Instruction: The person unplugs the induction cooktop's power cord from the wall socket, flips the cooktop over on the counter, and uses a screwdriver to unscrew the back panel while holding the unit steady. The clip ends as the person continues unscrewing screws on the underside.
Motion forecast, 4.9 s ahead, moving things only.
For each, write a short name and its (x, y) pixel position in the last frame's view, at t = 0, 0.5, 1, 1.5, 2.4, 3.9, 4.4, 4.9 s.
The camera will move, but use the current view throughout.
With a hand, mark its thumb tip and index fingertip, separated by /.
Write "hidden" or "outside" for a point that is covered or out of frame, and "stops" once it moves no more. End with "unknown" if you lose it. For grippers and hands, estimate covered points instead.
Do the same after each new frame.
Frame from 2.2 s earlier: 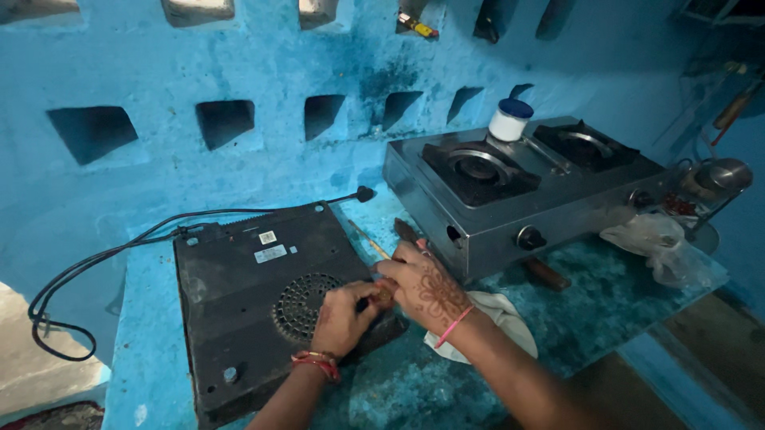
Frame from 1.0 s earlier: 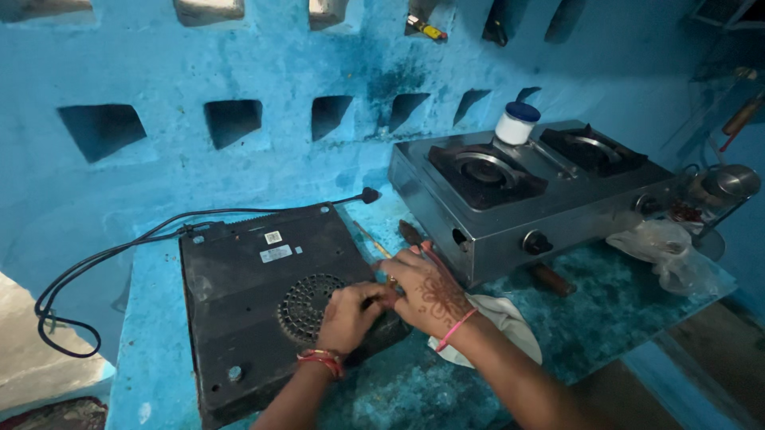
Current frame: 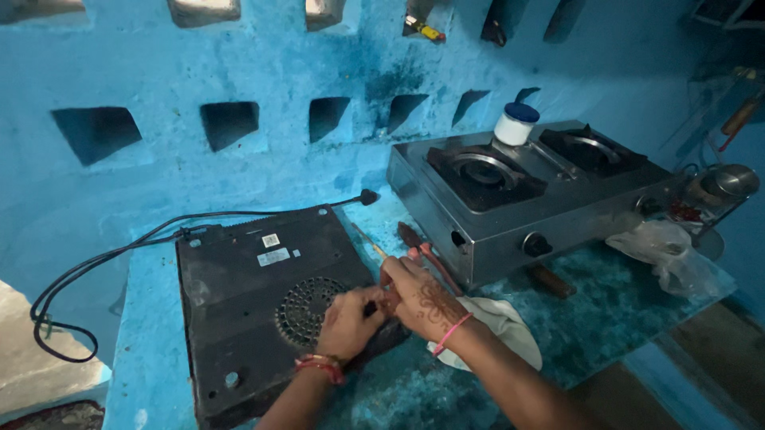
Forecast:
left hand: (387, 313)/(390, 299) (379, 306)/(388, 295) (382, 306)/(380, 298) (369, 332)/(372, 304) (372, 328)/(373, 311) (381, 314)/(382, 293) (388, 312)/(383, 301) (385, 315)/(381, 294)
right hand: (396, 299)/(389, 279) (385, 287)/(397, 263) (379, 298)/(393, 281) (382, 314)/(388, 297) (387, 310)/(384, 297) (385, 306)/(387, 296) (382, 301)/(386, 276) (382, 286)/(387, 274)

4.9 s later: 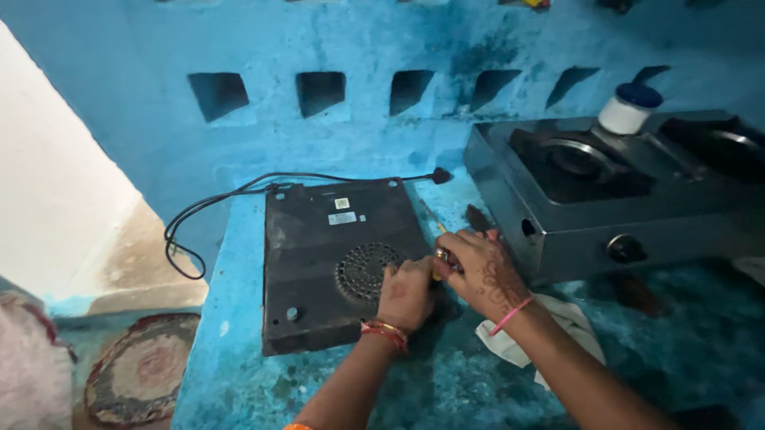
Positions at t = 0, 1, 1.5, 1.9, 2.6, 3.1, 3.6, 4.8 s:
left hand: (438, 293)/(437, 272) (427, 285)/(434, 275) stops
right hand: (436, 263)/(443, 251) (432, 266)/(419, 244) (437, 266)/(429, 242) (433, 256)/(445, 252) (432, 255)/(444, 235) (437, 261)/(444, 250) (429, 271)/(435, 253) (428, 278)/(441, 260)

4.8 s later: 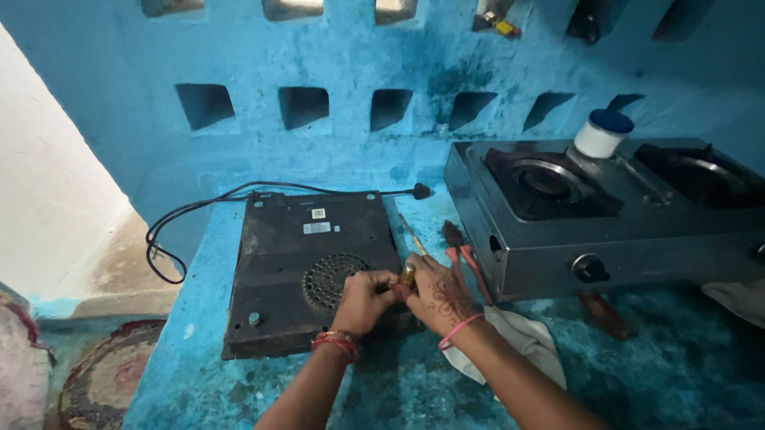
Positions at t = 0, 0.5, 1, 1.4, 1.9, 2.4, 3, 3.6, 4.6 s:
yellow-handled screwdriver: (408, 277) (427, 278) (425, 307) (427, 316) (434, 326) (442, 325) (442, 331) (448, 330) (428, 257)
left hand: (400, 293)/(400, 285) (413, 337)/(420, 293) (391, 325)/(391, 285) (392, 349)/(417, 300) (388, 325)/(415, 297) (385, 346)/(418, 295) (398, 326)/(425, 292) (403, 323)/(427, 289) (383, 292)/(393, 259)
right hand: (397, 289)/(411, 273) (422, 284)/(427, 270) (419, 318)/(426, 296) (424, 322)/(415, 319) (427, 319)/(421, 323) (435, 322)/(428, 321) (434, 330)/(429, 319) (437, 331)/(433, 316) (427, 277)/(430, 248)

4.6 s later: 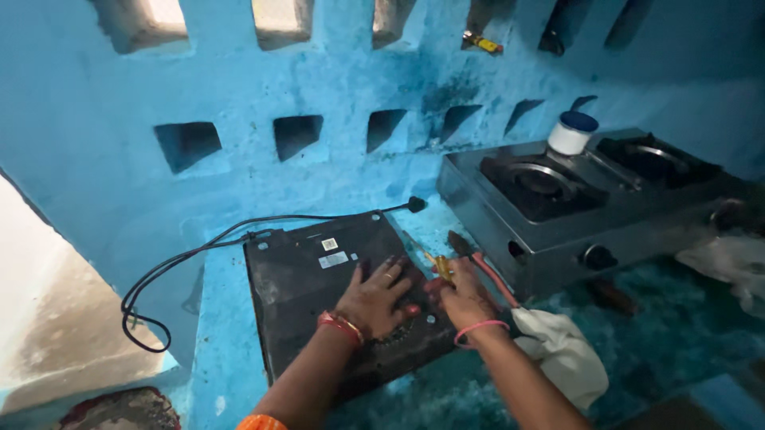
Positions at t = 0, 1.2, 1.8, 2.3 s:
yellow-handled screwdriver: (442, 270) (383, 208) (378, 195) (379, 198)
left hand: (407, 313)/(408, 278) (355, 259)/(346, 234) (360, 246)/(353, 222) (365, 244)/(364, 221)
right hand: (446, 290)/(441, 261) (381, 212)/(382, 200) (375, 202)/(375, 192) (379, 205)/(379, 192)

